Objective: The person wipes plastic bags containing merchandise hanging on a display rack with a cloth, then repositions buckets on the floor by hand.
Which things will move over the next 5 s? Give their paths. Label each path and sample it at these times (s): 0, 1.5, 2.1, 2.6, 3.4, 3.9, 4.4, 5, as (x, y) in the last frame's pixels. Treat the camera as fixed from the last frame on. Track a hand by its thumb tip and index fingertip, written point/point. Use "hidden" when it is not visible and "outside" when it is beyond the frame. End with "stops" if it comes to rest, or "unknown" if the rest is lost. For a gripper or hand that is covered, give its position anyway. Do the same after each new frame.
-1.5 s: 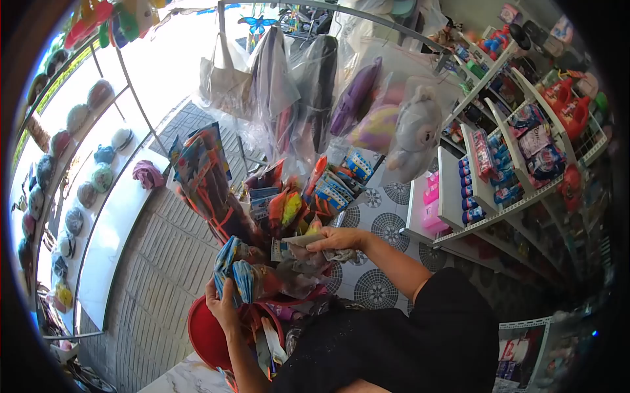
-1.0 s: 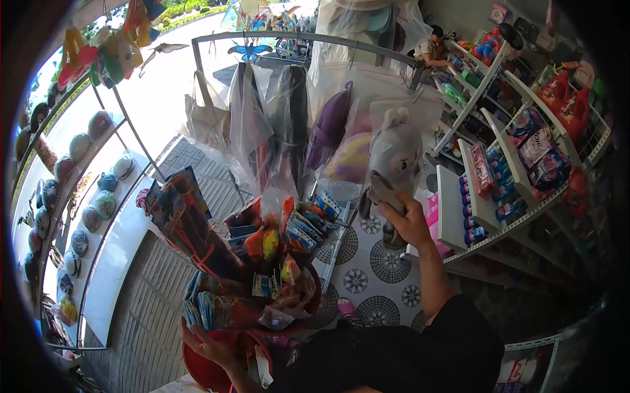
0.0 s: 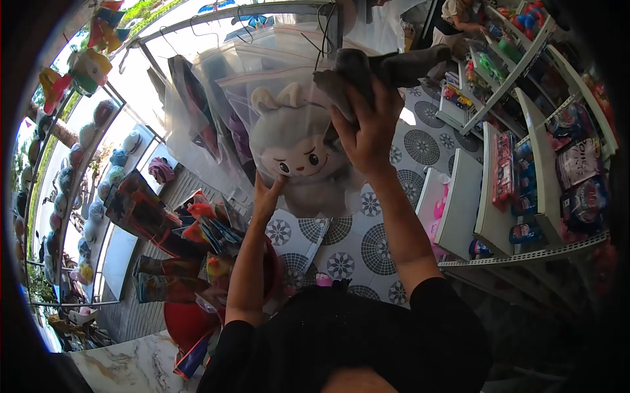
gray-brown cloth: (366, 74) (271, 242) (276, 258) (275, 237) (276, 205) (334, 270) (269, 136) (285, 239)
bagged gray bunny plush: (300, 152) (311, 171) (317, 164) (352, 180) (318, 218) (320, 200) (321, 218) (332, 208)
bagged purple and yellow plush backpack: (280, 156) (280, 156) (280, 156) (294, 183) (254, 179) stops
left hand: (283, 176)/(270, 163) (270, 235)/(289, 231) (263, 243)/(275, 240) (266, 231)/(279, 220) (286, 218)/(268, 195) (335, 293)/(334, 278) (274, 164)/(261, 126) (290, 248)/(281, 226)
right hand: (335, 112)/(347, 83) (265, 265)/(268, 246) (308, 226)/(320, 225) (375, 244)/(384, 242) (398, 257)/(392, 230) (400, 233)/(385, 210) (398, 237)/(380, 220) (406, 227)/(398, 211)

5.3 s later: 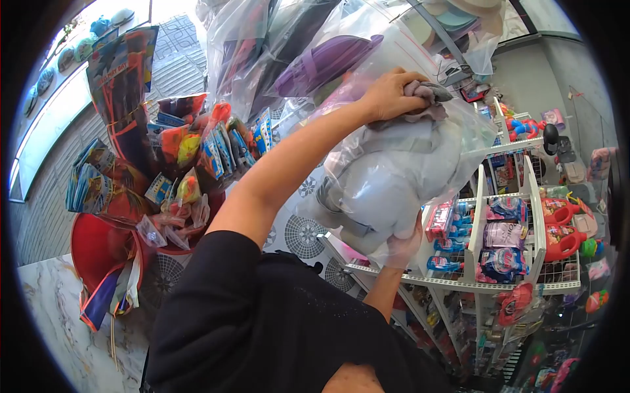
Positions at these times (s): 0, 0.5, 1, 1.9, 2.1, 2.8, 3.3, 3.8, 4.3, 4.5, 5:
gray-brown cloth: (423, 100) (316, 187) (293, 222) (379, 191) (436, 143) (437, 129) (400, 188) (387, 181) (360, 226) (392, 210) (385, 185)
bagged gray bunny plush: (392, 177) (393, 172) (379, 150) (372, 127) (380, 125) (369, 143) (351, 138) (354, 138) (345, 168) (350, 173) (353, 166)
bagged purple and yellow plush backpack: (338, 121) (338, 121) (338, 121) (338, 121) (338, 121) (338, 121) (338, 121) (338, 121) (338, 121) (386, 157) (371, 128)
left hand: (418, 100)/(421, 82) (318, 183)/(323, 178) (296, 205)/(300, 197) (306, 190)/(300, 151) (296, 174)/(296, 151) (289, 153)/(298, 152) (294, 154)/(312, 156) (310, 180)/(320, 173) (314, 205)/(336, 190) (324, 220)/(337, 197) (331, 221)/(339, 197)
right hand: (407, 214)/(409, 201) (406, 212)/(415, 202) (338, 229)/(353, 205) (382, 196)/(394, 179) (436, 145)/(450, 135) (426, 139)/(450, 128) (413, 191)/(408, 170) (393, 186)/(390, 164) (362, 231)/(363, 211) (391, 212)/(400, 196) (390, 187)/(390, 169)

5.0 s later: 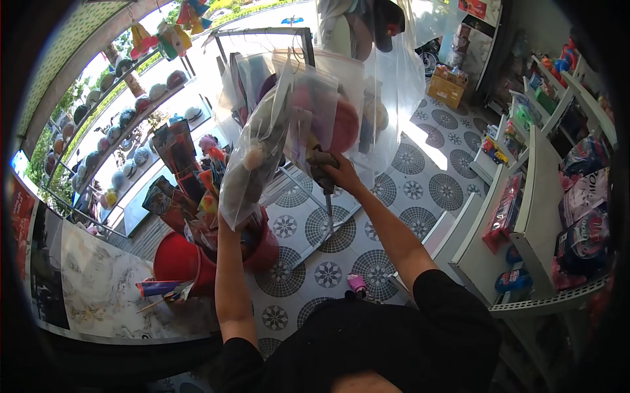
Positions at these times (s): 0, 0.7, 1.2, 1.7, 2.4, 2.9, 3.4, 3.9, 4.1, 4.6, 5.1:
gray-brown cloth: (321, 167) (348, 148) (317, 130) (338, 121) (349, 135) (335, 214) (313, 165) (406, 111) (376, 72) (348, 207) (317, 167)
bagged gray bunny plush: (254, 152) hidden hidden hidden hidden hidden hidden (286, 115) stops
bagged purple and yellow plush backpack: (305, 128) (308, 211) (287, 199) (276, 198) (279, 190) (290, 195) (297, 191) (344, 174) (343, 171) (327, 159) (327, 155)
left hand: (222, 184)/(237, 173) (295, 173)/(313, 165) (302, 189)/(318, 181) (316, 182)/(330, 181) (307, 180)/(322, 175) (302, 182)/(316, 176) (301, 186)/(314, 180) (307, 171)/(312, 171) (317, 180)/(312, 172) (322, 181)/(295, 163) (322, 188)/(294, 164)
right hand: (323, 166)/(325, 152) (351, 141)/(332, 126) (314, 143)/(317, 118) (340, 125)/(344, 107) (348, 141)/(348, 121) (336, 224)/(337, 200) (321, 190)/(317, 151) (399, 119)/(411, 99) (372, 80)/(382, 55) (348, 210)/(351, 193) (320, 182)/(316, 159)

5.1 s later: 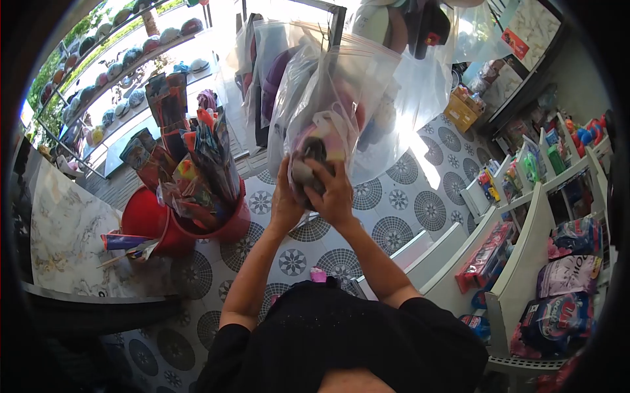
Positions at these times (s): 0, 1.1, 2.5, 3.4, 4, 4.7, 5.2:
gray-brown cloth: (309, 169) (314, 158) (309, 77) (342, 160) (347, 188) (353, 187) (312, 175)
bagged gray bunny plush: (287, 108) (290, 85) hidden (282, 90) (289, 93) (297, 96) (268, 96)
bagged purple and yellow plush backpack: (323, 145) (314, 121) (330, 148) (314, 140) (308, 158) (330, 157) (285, 157)
left hand: (309, 190)/(284, 158) (295, 145)/(273, 129) (293, 132)/(274, 98) (301, 174)/(297, 166) (266, 166)/(269, 162) (296, 145)/(270, 133) (246, 155)/(240, 145)
right hand: (308, 186)/(310, 161) (318, 164)/(319, 145) (314, 97)/(317, 73) (337, 163)/(350, 151) (335, 187)/(336, 171) (362, 177)/(361, 168) (311, 162)/(308, 153)

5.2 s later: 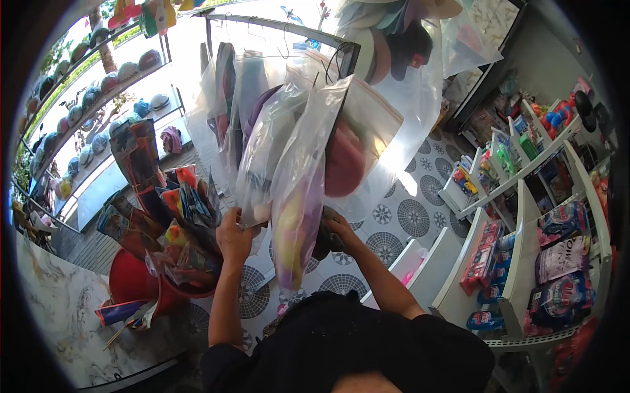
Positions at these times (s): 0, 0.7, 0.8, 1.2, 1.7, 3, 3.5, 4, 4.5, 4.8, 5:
gray-brown cloth: (328, 234) (318, 237) (315, 257) (357, 229) (394, 229) (371, 148) (364, 156) (357, 97) (349, 151) (375, 186) (374, 175)
bagged purple and yellow plush backpack: (297, 221) (320, 190) stops
bagged green and orange plush handbag: hidden hidden hidden hidden (338, 161) (314, 139) (320, 142) (340, 139) (316, 159) (328, 166) (337, 155)
left hand: (252, 224)/(242, 213) (267, 241)/(260, 240) (286, 249)/(294, 254) (357, 238)/(352, 232) (374, 234)/(372, 226) (361, 171)/(340, 180) (352, 181)/(344, 182) (358, 179)/(349, 178) (357, 186)/(344, 186) (352, 190)/(339, 191) (362, 178)/(347, 179)
right hand: (325, 222)/(316, 209) (317, 239)/(321, 228) (314, 254)/(321, 239) (355, 229)/(359, 221) (406, 217)/(397, 213) (377, 143)/(356, 139) (370, 166)/(360, 148) (360, 102)/(352, 85) (348, 141)/(339, 145) (355, 158)/(345, 165) (360, 155)/(349, 161)

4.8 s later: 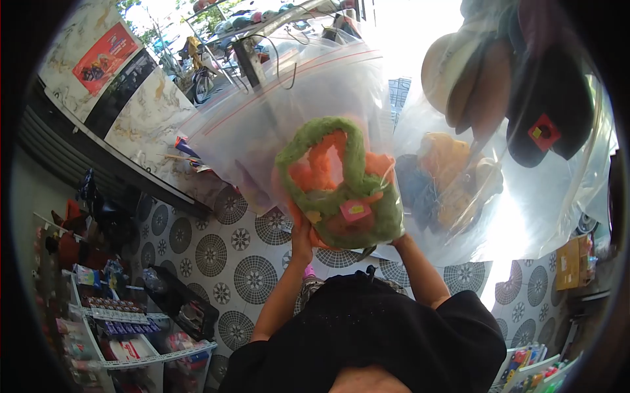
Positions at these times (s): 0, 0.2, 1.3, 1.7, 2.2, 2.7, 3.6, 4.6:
gray-brown cloth: (368, 253) (373, 242) (406, 154) (277, 167) (368, 151) (363, 194) (365, 197) (294, 131)
bagged green and orange plush handbag: (340, 185) (351, 182) (333, 156) (331, 140) (330, 136) (328, 144) (359, 143) (359, 180)
bagged pink plush item: hidden hidden (290, 180) (299, 178) (309, 177) (306, 179) (303, 157) (285, 220)
left hand: (305, 218)/(310, 210) (314, 215)/(319, 207) (327, 212)/(324, 205) (332, 208)/(327, 200) (350, 212)/(329, 194) (336, 212)/(327, 202) (309, 201)/(298, 191) (260, 242)/(253, 222)
right hand: (380, 206)/(366, 204) (374, 205)/(363, 201) (415, 147)/(410, 135) (285, 186)/(278, 154) (367, 157)/(377, 133) (359, 197)/(363, 184) (373, 195)/(374, 178) (293, 145)/(303, 113)

